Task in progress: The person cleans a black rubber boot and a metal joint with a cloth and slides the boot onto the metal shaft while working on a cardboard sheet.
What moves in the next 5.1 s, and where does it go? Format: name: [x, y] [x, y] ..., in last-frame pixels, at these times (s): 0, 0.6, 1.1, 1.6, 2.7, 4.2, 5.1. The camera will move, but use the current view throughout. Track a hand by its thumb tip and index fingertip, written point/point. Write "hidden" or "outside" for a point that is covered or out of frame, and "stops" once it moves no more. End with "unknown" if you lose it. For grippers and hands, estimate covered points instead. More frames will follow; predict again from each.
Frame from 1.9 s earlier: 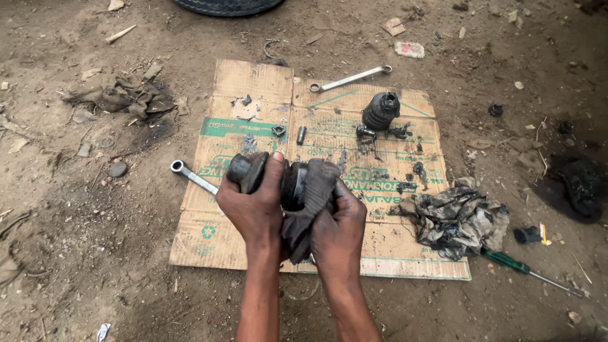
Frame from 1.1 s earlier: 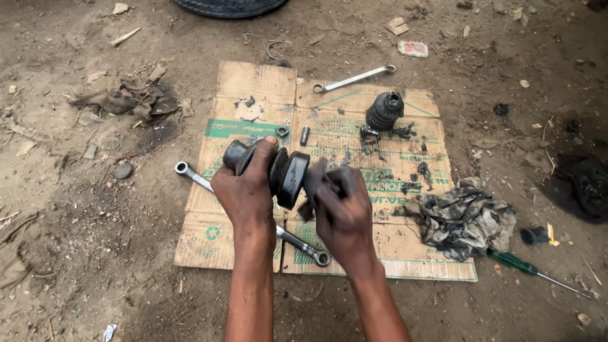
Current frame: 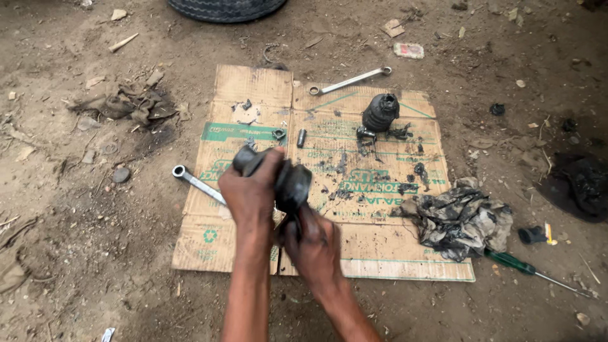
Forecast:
black rubber boot on metal joint: [275, 178] [293, 182] [303, 175] [311, 185] [303, 192] [282, 189] [272, 186]
dark grey ribbed cloth: [289, 231] [299, 247] [312, 259] [319, 255] [322, 249] [311, 247] [348, 245]
left hand: [276, 146]/[271, 152] [300, 164]/[283, 146] [312, 159]/[290, 142] [330, 164]/[307, 158] [322, 173]/[294, 171] [262, 175]/[275, 163] [234, 164]/[262, 165]
right hand: [297, 221]/[290, 207] [308, 221]/[305, 213] [316, 213]/[314, 219] [322, 223]/[319, 229] [326, 217]/[319, 221] [316, 209]/[305, 201] [339, 214]/[336, 197]

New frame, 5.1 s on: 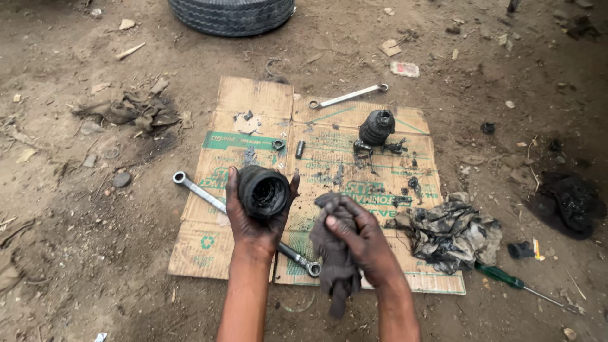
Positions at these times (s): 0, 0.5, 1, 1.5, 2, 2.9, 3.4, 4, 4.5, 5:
black rubber boot on metal joint: [262, 191] [258, 189] [295, 206] [293, 214] [281, 215] [286, 207] [290, 202] [290, 207] [283, 207] [268, 199]
dark grey ribbed cloth: [335, 249] [342, 230] [351, 211] stops
left hand: [226, 169]/[254, 170] [221, 166]/[252, 164] [288, 174]/[296, 182] [274, 171]/[270, 200] [256, 179]/[271, 210] [265, 181]/[275, 207] [280, 174]/[289, 182] [275, 180]/[292, 185] [266, 180]/[278, 184] [249, 175]/[256, 179]
right hand: [327, 219]/[324, 202] [346, 215]/[349, 207] [334, 214]/[334, 186] [310, 212]/[306, 199] [293, 206]/[289, 205] [298, 193]/[296, 201] [299, 188]/[297, 184] [291, 191]/[289, 191] [285, 190]/[287, 179] [299, 203]/[258, 195]

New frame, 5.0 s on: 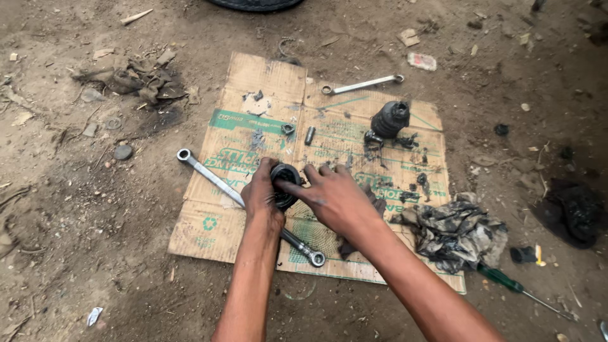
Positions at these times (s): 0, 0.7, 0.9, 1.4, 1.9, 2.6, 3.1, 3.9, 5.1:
black rubber boot on metal joint: [286, 185] [324, 148] [319, 162] [311, 170] [311, 174] [311, 180] [317, 183] [289, 171] [301, 179]
left hand: [269, 159]/[275, 164] [326, 119]/[328, 122] [310, 125]/[314, 141] [307, 142]/[311, 145] [312, 149]/[310, 154] [319, 158]/[295, 151] [313, 162]/[314, 165] [267, 151]/[284, 144] [289, 151]/[298, 153]
right hand: [319, 192]/[278, 180] [333, 184]/[331, 155] [351, 175]/[339, 163] [328, 199]/[322, 187] [313, 210]/[316, 193] [296, 222]/[306, 201] [321, 202]/[336, 216] [288, 229]/[296, 191] [291, 220]/[293, 190]

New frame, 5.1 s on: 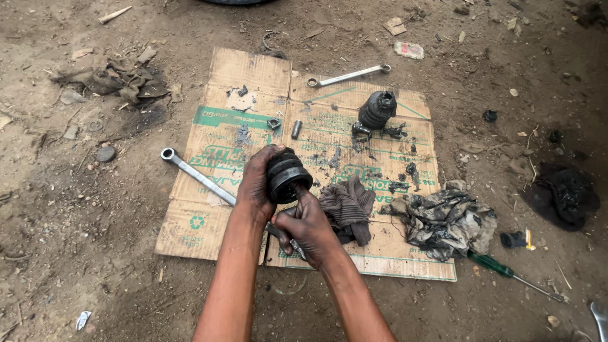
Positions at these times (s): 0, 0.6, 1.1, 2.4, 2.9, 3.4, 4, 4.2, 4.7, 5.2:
black rubber boot on metal joint: [285, 175] [281, 172] [271, 166] [278, 170] [275, 167] [284, 163] [286, 166] [282, 167] [258, 155] [280, 165]
left hand: [272, 147]/[281, 149] [267, 144]/[272, 147] [250, 146]/[254, 144] [258, 151]/[263, 148] [253, 145]/[262, 144] [267, 132]/[277, 135] [285, 135]/[287, 140] [283, 137]/[285, 143] [236, 130]/[246, 132] [256, 137]/[260, 156]
right hand: [274, 217]/[277, 186] [310, 205]/[324, 222] [386, 188]/[387, 208] [457, 232]/[471, 240] [320, 216]/[320, 179] [296, 197]/[297, 191] [303, 208]/[298, 193] [273, 227]/[273, 189] [306, 222]/[308, 186] [394, 221]/[406, 240]

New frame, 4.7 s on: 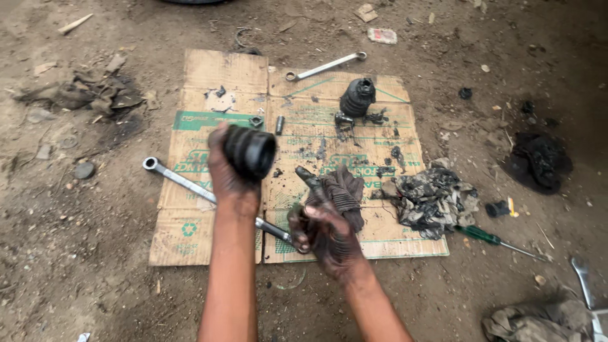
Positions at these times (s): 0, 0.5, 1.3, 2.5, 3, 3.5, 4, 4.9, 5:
black rubber boot on metal joint: [247, 150] [271, 158] [296, 169] [280, 190] [287, 186] [287, 186] [293, 189] [268, 186] [269, 181]
left hand: [222, 127]/[233, 128] [243, 132]/[250, 151] [269, 140]/[287, 146] [253, 156]/[265, 186] [264, 150]/[276, 175] [280, 147]/[287, 164] [288, 159]/[298, 166] [255, 157]/[258, 167] [259, 154]/[260, 163]
right hand: [304, 211]/[301, 176] [388, 200]/[400, 217] [333, 168]/[335, 120] [293, 181]/[299, 164] [303, 172]/[304, 164] [303, 176]/[308, 167] [305, 173]/[320, 139] [306, 186]/[278, 182] [309, 186]/[277, 178]

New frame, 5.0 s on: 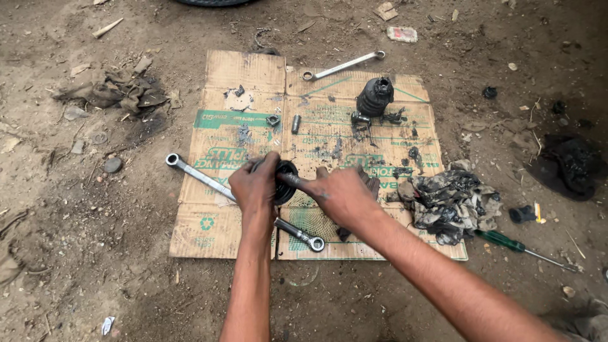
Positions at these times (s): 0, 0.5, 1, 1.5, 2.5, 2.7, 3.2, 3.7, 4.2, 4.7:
black rubber boot on metal joint: [282, 181] [300, 160] [302, 167] [316, 171] [316, 154] [312, 155] [303, 162] [292, 148] [286, 153] [291, 160]
grease-stained crumpled rag: [453, 201] [453, 201] [453, 201] [453, 201] [453, 201] [453, 201] [453, 201] [453, 201] [453, 201] [446, 182]
left hand: [273, 154]/[274, 163] [308, 139]/[286, 135] [311, 145]/[278, 147] [325, 142]/[313, 147] [336, 133]/[320, 136] [325, 140]/[314, 137] [322, 144]/[310, 148] [290, 123]/[298, 130] [267, 119]/[270, 142] [277, 139]/[281, 143]
right hand: [321, 187]/[290, 178] [320, 192]/[307, 164] [335, 192]/[325, 180] [332, 187]/[327, 172] [297, 200]/[304, 180] [294, 213]/[298, 195] [290, 216]/[291, 202] [331, 203]/[335, 211] [400, 180]/[417, 168] [426, 197]/[452, 194]

